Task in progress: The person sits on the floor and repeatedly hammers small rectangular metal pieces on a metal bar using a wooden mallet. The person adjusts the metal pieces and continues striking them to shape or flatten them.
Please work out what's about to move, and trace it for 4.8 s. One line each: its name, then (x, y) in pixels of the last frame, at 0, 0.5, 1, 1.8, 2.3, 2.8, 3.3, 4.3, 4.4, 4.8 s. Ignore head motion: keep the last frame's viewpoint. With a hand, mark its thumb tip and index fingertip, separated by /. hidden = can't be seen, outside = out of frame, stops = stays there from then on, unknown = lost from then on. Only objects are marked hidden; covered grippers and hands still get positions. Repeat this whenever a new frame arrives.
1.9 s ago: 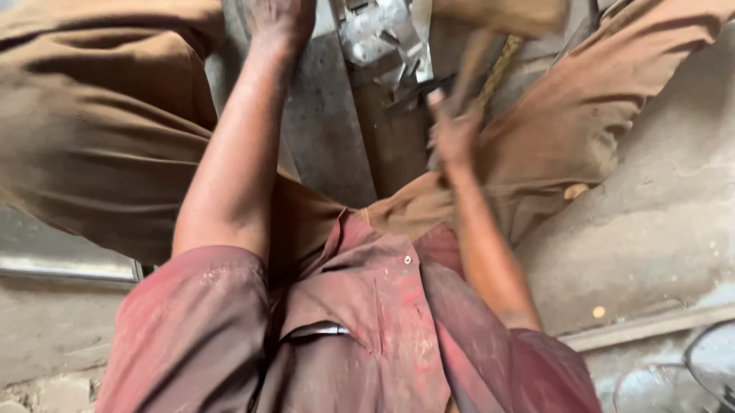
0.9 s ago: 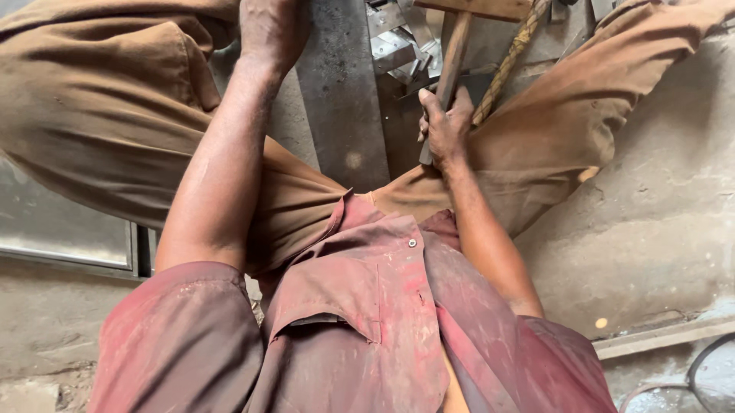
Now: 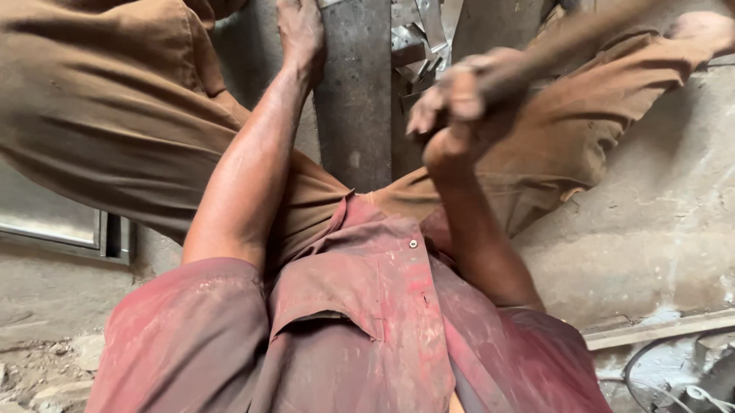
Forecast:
wooden mallet: (586, 32) (654, 79) (703, 122) outside (578, 72) outside (490, 3) outside stops
stack of small rectangular metal plates: (328, 2) (327, 4) outside outside outside outside outside outside outside outside
pile of scrap metal strips: (418, 48) (418, 48) (418, 48) (418, 48) (418, 48) (418, 48) (418, 48) outside outside (472, 7)
left hand: outside/(310, 10) outside/(308, 0) outside/(316, 3) outside outside outside outside outside outside outside
right hand: (448, 103)/(445, 98) (439, 83)/(449, 81) (492, 93)/(477, 64) (468, 69)/(471, 54) (426, 84)/(433, 78) (389, 42)/(417, 37) (454, 100)/(456, 110) (450, 14)/outside (443, 9)/outside outside

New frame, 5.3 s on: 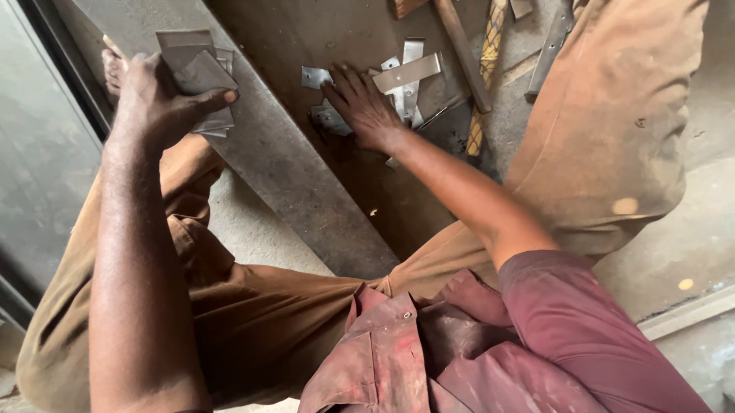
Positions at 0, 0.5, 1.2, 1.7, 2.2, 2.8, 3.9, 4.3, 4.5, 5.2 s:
stack of small rectangular metal plates: (201, 78) (202, 78) (182, 58) (167, 47) (169, 37) (157, 26) (394, 201) (362, 198) (304, 216) (223, 39)
pile of scrap metal strips: (385, 89) (402, 100) (416, 71) (451, 31) (476, 38) (482, 39) hidden hidden hidden hidden
flat metal strip with holes: hidden hidden hidden (418, 132) (425, 111) (459, 36) hidden hidden hidden hidden
left hand: (230, 100)/(200, 68) (231, 99)/(204, 69) (213, 82)/(178, 44) (205, 77)/(165, 43) (206, 64)/(167, 29) (197, 61)/(157, 30) (380, 204)/(405, 155) (354, 212)/(404, 184) (301, 223)/(352, 197) (260, 82)/(168, 48)
right hand: (359, 122)/(332, 80) (368, 117)/(364, 69) (368, 113)/(358, 88) (434, 80)/(428, 55) (421, 128)/(394, 109) (443, 78)/(443, 36) (428, 242)/(432, 201) (431, 237)/(428, 186) (417, 255)/(425, 189) outside

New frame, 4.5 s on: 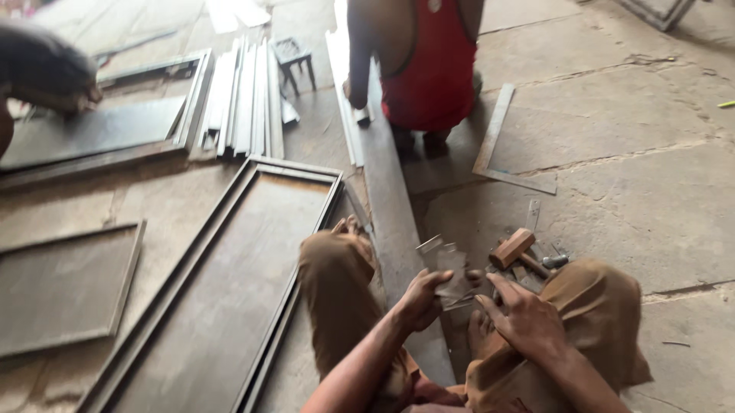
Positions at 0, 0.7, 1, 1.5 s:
stack of small rectangular metal plates: (448, 273) (412, 238) (413, 242) (393, 218)
left hand: (448, 273)/(467, 274) (414, 258)/(394, 231) (425, 254)/(394, 230) (409, 224)/(373, 212)
right hand: (486, 300)/(495, 274) (500, 225)/(509, 218) (495, 213)/(502, 205) (505, 211)/(502, 201)

